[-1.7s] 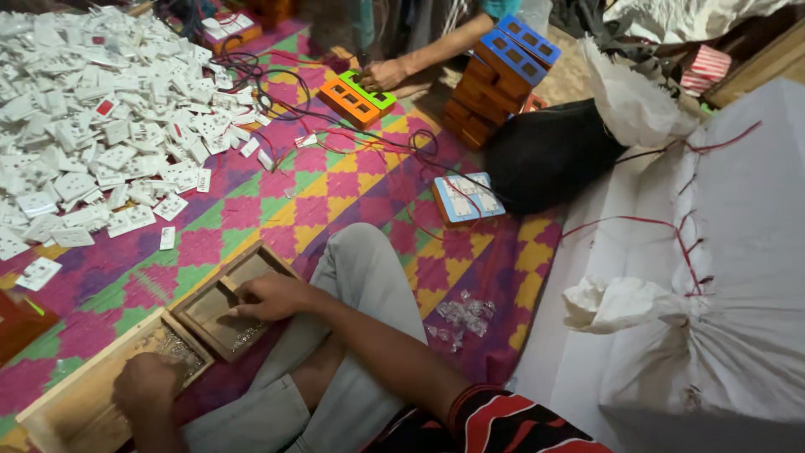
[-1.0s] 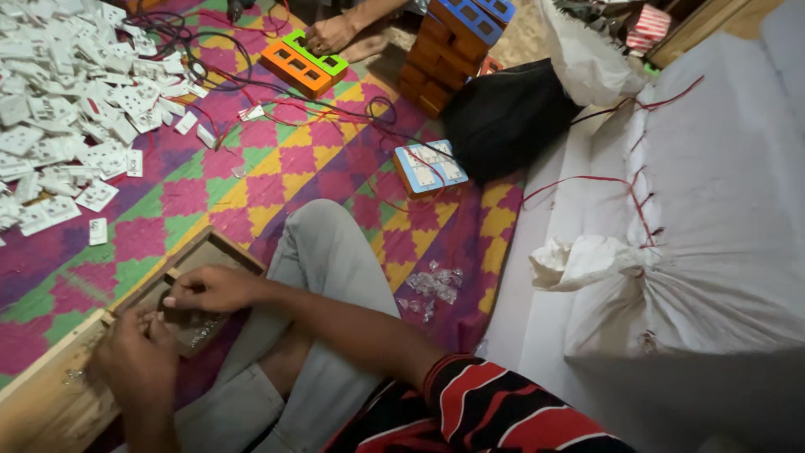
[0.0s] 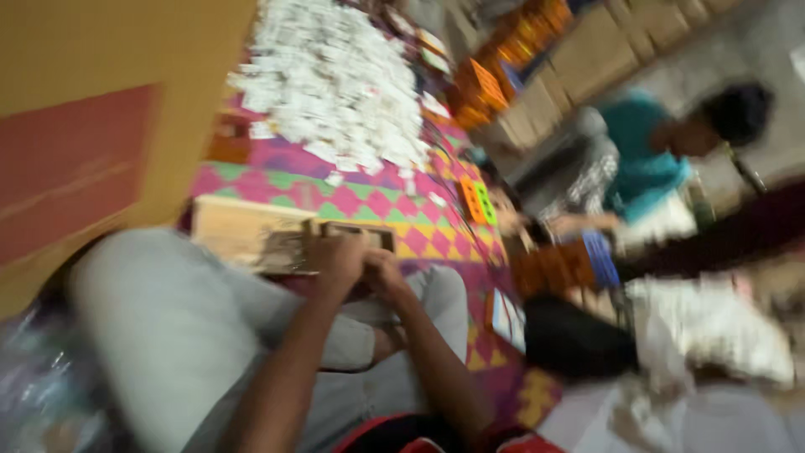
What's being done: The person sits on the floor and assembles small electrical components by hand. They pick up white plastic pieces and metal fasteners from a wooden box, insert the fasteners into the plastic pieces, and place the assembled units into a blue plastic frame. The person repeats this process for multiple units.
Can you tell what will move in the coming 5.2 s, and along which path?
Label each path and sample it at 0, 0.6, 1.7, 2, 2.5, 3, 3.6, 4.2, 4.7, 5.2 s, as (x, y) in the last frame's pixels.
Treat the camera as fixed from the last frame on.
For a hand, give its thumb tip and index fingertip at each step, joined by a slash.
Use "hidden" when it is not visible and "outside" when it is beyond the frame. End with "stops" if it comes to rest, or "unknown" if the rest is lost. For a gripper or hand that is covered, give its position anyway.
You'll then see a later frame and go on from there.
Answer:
left hand: (363, 246)/(358, 249) (361, 253)/(358, 250) (374, 241)/(366, 238) (376, 240)/(371, 237) (367, 240)/(361, 238) (370, 237)/(357, 245) (368, 242)/(351, 252) (290, 238)/(277, 227) (277, 225)/(263, 217) (292, 257)/(293, 259)
right hand: (365, 254)/(366, 258) (369, 257)/(368, 264) (368, 243)/(363, 249) (368, 245)/(363, 248) (367, 243)/(362, 248) (360, 252)/(358, 256) (357, 257)/(360, 261) (363, 257)/(364, 260) (355, 237)/(351, 235) (364, 244)/(363, 247)

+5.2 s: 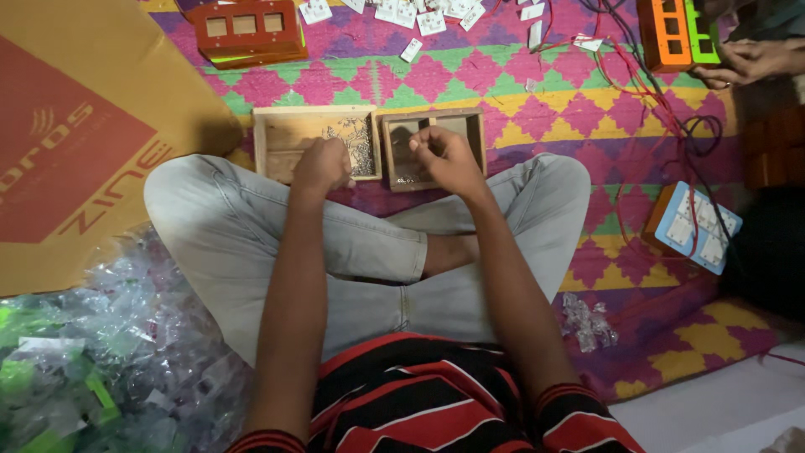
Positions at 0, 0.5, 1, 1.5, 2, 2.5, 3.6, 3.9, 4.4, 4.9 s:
left hand: (344, 167)/(345, 169) (363, 165)/(355, 161) (353, 148)/(356, 153) (403, 130)/(401, 127) (417, 138)/(421, 142) (418, 156)/(412, 145) (386, 121)/(399, 131) (387, 129)/(414, 118) (404, 136)/(409, 131) (404, 138)/(404, 146)
right hand: (413, 145)/(415, 147) (407, 150)/(408, 152) (415, 148)/(415, 148) (428, 138)/(426, 137) (428, 138)/(424, 135) (427, 148)/(420, 158) (396, 153)/(391, 157) (406, 150)/(408, 148) (415, 142)/(417, 142) (426, 141)/(430, 137)

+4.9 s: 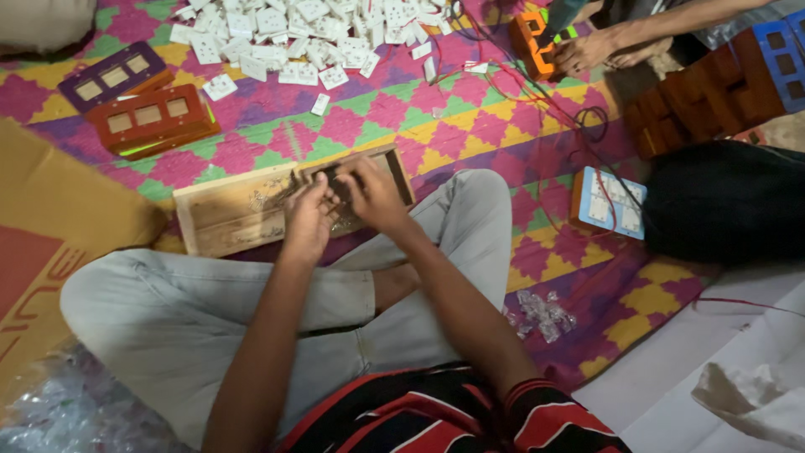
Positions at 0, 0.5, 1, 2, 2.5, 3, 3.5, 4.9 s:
light wooden screw tray: (239, 210) (239, 210) (239, 210) (206, 165) (203, 152) (213, 146) stops
dark two-compartment wooden box: (358, 186) (358, 186) (355, 186) (353, 182) (355, 178) (444, 120) (446, 130) (331, 171)
small white plastic switch: hidden hidden hidden hidden hidden (365, 180) hidden (253, 190)
left hand: (324, 177)/(327, 184) (343, 203)/(344, 199) (287, 210)/(278, 199) (247, 176)/(250, 175) (240, 173)/(243, 169) (365, 201)/(354, 171) (371, 175)/(362, 159) (247, 195)/(238, 188)
right hand: (343, 176)/(346, 171) (392, 184)/(389, 177) (384, 164)/(400, 163) (340, 198)/(365, 196) (349, 188)/(364, 184) (431, 129)/(446, 135) (442, 136)/(454, 141) (321, 184)/(341, 185)

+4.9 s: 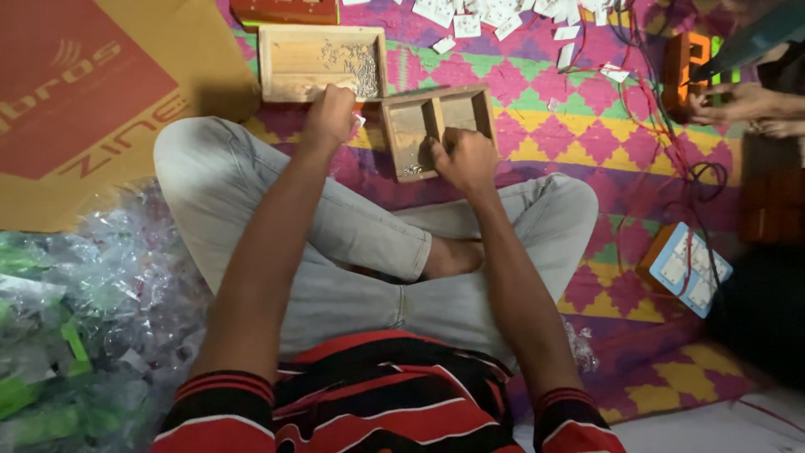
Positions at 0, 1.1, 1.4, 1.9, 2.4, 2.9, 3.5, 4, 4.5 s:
dark two-compartment wooden box: (439, 132) (363, 111) (355, 104) (372, 108) (394, 127) (406, 116) stops
small white plastic switch: (358, 120) (326, 55) (371, 91) (424, 138) (513, 130) hidden hidden hidden hidden
blue three-slot faceplate: hidden hidden hidden hidden outside outside outside outside (526, 57)
small wooden switchboard base box: hidden hidden hidden hidden outside outside outside outside (510, 74)
left hand: (351, 122)/(346, 113) (326, 61)/(312, 55) (367, 93)/(357, 87) (412, 134)/(414, 127) (450, 169)/(438, 158) (451, 177)/(449, 154) (445, 205)/(443, 181) (459, 214)/(456, 179) (468, 188)/(459, 166)
right hand: (430, 141)/(447, 150) (375, 99)/(380, 107) (425, 127)/(424, 127) (433, 155)/(432, 130) (512, 133)/(516, 126) (622, 111)/(615, 113) outside outside (510, 128)/(533, 123)

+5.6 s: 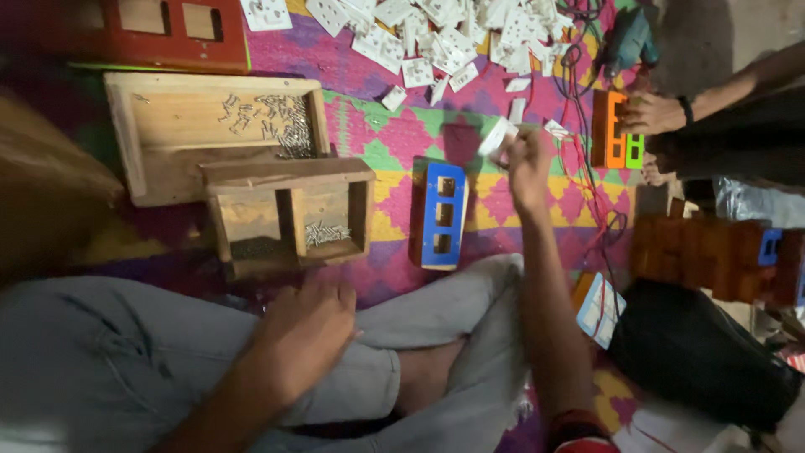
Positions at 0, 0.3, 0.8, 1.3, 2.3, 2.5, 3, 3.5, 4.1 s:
blue three-slot faceplate: (444, 215) (444, 215) (444, 215) (405, 242) (409, 295) (410, 304) (420, 326) (407, 316) (392, 335)
small wooden switchboard base box: (421, 219) (421, 219) (421, 219) (400, 247) (395, 284) (392, 289) (399, 304) (405, 308) (405, 308)
white plastic socket: (498, 138) (448, 187) (440, 200) (403, 204) (419, 218) (418, 229) (424, 238) (377, 269) (360, 282)
left hand: (355, 335)/(345, 303) (360, 341)/(347, 308) (369, 315)/(368, 287) (424, 259)/(422, 257) (379, 285)/(381, 206) (369, 289)/(373, 222) (382, 299)/(358, 262) (383, 302)/(331, 272) (362, 306)/(343, 273)
right hand: (510, 138)/(507, 135) (460, 185)/(455, 187) (451, 190)/(445, 187) (410, 196)/(412, 198) (425, 221)/(437, 214) (428, 239)/(426, 235) (426, 255)/(427, 227) (387, 276)/(390, 274) (371, 284)/(393, 257)

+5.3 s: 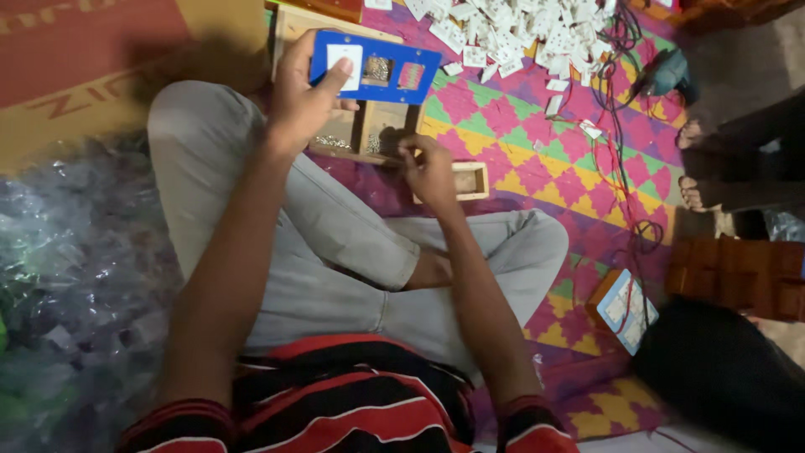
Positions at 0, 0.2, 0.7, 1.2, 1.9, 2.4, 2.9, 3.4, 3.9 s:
blue three-slot faceplate: (376, 70) (379, 86) (383, 90) (403, 125) (400, 132) (405, 141) (405, 141) (400, 138) (394, 152)
white plastic socket: (343, 67) (347, 83) (355, 85) (396, 116) (398, 123) (401, 134) (403, 136) (398, 128) (395, 132)
left hand: (348, 62)/(344, 44) (353, 74)/(350, 58) (360, 81)/(358, 63) (400, 117)/(397, 86) (405, 134)/(406, 109) (407, 136)/(412, 110) (406, 122)/(410, 108) (397, 116)/(400, 100) (390, 103)/(385, 104)
right hand: (405, 151)/(405, 143) (377, 148)/(383, 133) (411, 137)/(412, 135) (423, 125)/(419, 121) (416, 124)/(419, 125) (413, 132)/(420, 129) (414, 131)/(418, 126) (412, 126)/(416, 121) (410, 126)/(431, 114)

